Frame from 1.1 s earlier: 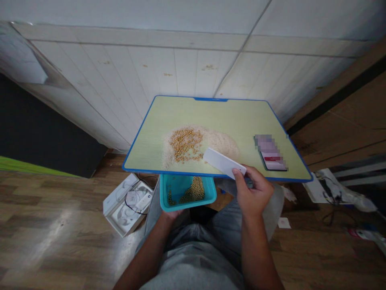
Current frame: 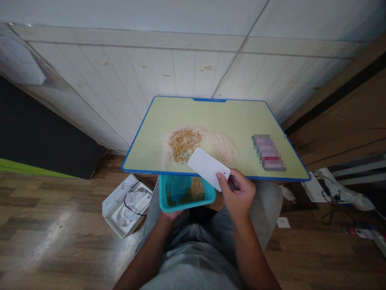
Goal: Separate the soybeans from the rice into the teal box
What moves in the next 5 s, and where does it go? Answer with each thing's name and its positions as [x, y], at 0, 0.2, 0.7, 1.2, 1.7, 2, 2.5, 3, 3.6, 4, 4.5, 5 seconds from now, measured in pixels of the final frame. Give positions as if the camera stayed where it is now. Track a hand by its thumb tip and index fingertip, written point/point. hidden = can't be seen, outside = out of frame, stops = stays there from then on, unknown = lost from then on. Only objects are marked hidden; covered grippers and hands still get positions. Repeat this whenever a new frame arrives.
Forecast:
white plastic card: [209, 168] [205, 168] [215, 167] [235, 162] [233, 166] [232, 166] [231, 164] [227, 158] [226, 159] [222, 159] [220, 161] [219, 161]
right hand: [219, 173]/[217, 175] [213, 174]/[214, 180] [221, 173]/[225, 182] [241, 168]/[245, 176] [238, 171]/[242, 179] [237, 172]/[241, 180] [236, 169]/[239, 178] [231, 165]/[234, 172] [231, 164]/[233, 171] [228, 165]/[230, 171] [226, 167]/[228, 173] [226, 167]/[228, 174]

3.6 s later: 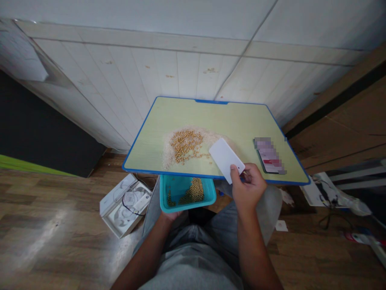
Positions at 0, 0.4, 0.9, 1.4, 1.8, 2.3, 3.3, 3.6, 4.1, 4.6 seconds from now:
white plastic card: [227, 160] [223, 160] [221, 162] [220, 162] [220, 163] [221, 162] [213, 161] [211, 161] [205, 163] [196, 166]
right hand: [232, 166]/[234, 173] [229, 167]/[231, 173] [228, 168]/[229, 175] [227, 168]/[229, 176] [228, 169]/[230, 175] [229, 167]/[229, 172] [223, 165]/[222, 169] [221, 166]/[220, 170] [215, 167]/[215, 172] [207, 167]/[206, 174]

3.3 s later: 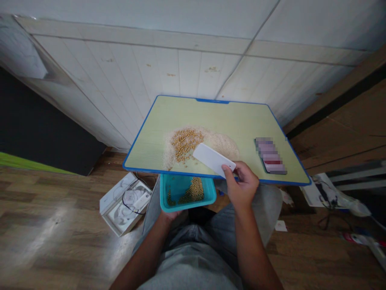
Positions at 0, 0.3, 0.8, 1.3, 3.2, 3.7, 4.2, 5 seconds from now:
white plastic card: [213, 160] [212, 160] [205, 163] [197, 165] [185, 167] [186, 169] [202, 163] [199, 164]
right hand: [223, 165]/[222, 169] [222, 166]/[221, 170] [216, 167]/[216, 172] [208, 167]/[207, 174] [196, 167]/[197, 173] [196, 168]/[196, 173] [214, 167]/[213, 172] [207, 169]/[207, 173]

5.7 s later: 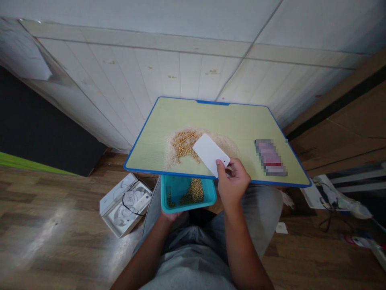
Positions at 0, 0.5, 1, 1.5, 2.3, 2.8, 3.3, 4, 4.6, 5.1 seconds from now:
white plastic card: [211, 155] [208, 152] [206, 155] [201, 157] [198, 161] [204, 167] [205, 168] [210, 164] [218, 162] [216, 162]
left hand: [171, 189]/[178, 185] [171, 189]/[180, 185] [172, 187]/[180, 184] [173, 186]/[180, 182] [173, 184]/[182, 180] [174, 184]/[185, 180] [175, 183]/[185, 178] [172, 185]/[181, 181] stops
right hand: [218, 161]/[220, 165] [218, 157]/[216, 160] [216, 159]/[214, 162] [212, 160]/[209, 163] [209, 162]/[207, 166] [215, 167]/[213, 171] [216, 171]/[215, 176] [221, 168]/[220, 171] [227, 167]/[226, 170] [225, 167]/[225, 170]

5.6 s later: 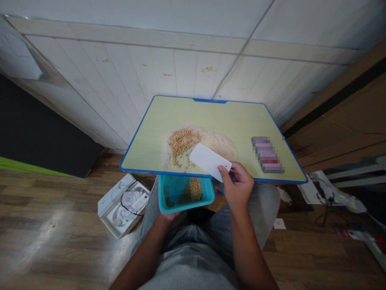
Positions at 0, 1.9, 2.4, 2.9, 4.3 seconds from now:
white plastic card: [210, 162] [200, 168] [199, 166] [185, 167] [201, 171]
right hand: [219, 166]/[219, 168] [212, 168]/[211, 173] [210, 167]/[209, 172] [197, 168]/[196, 174] [210, 173]/[210, 178]

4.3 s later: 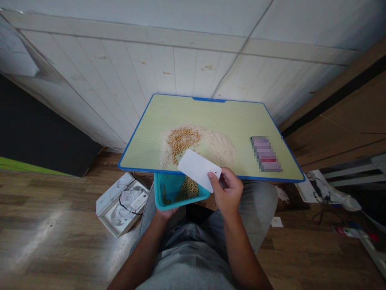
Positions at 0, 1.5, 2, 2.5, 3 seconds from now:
white plastic card: [200, 170] [204, 165] [225, 157] [222, 154] [222, 153]
right hand: [209, 172]/[209, 177] [213, 168]/[213, 172] [232, 161]/[232, 165] [229, 158]/[228, 159] [228, 158]/[228, 160]

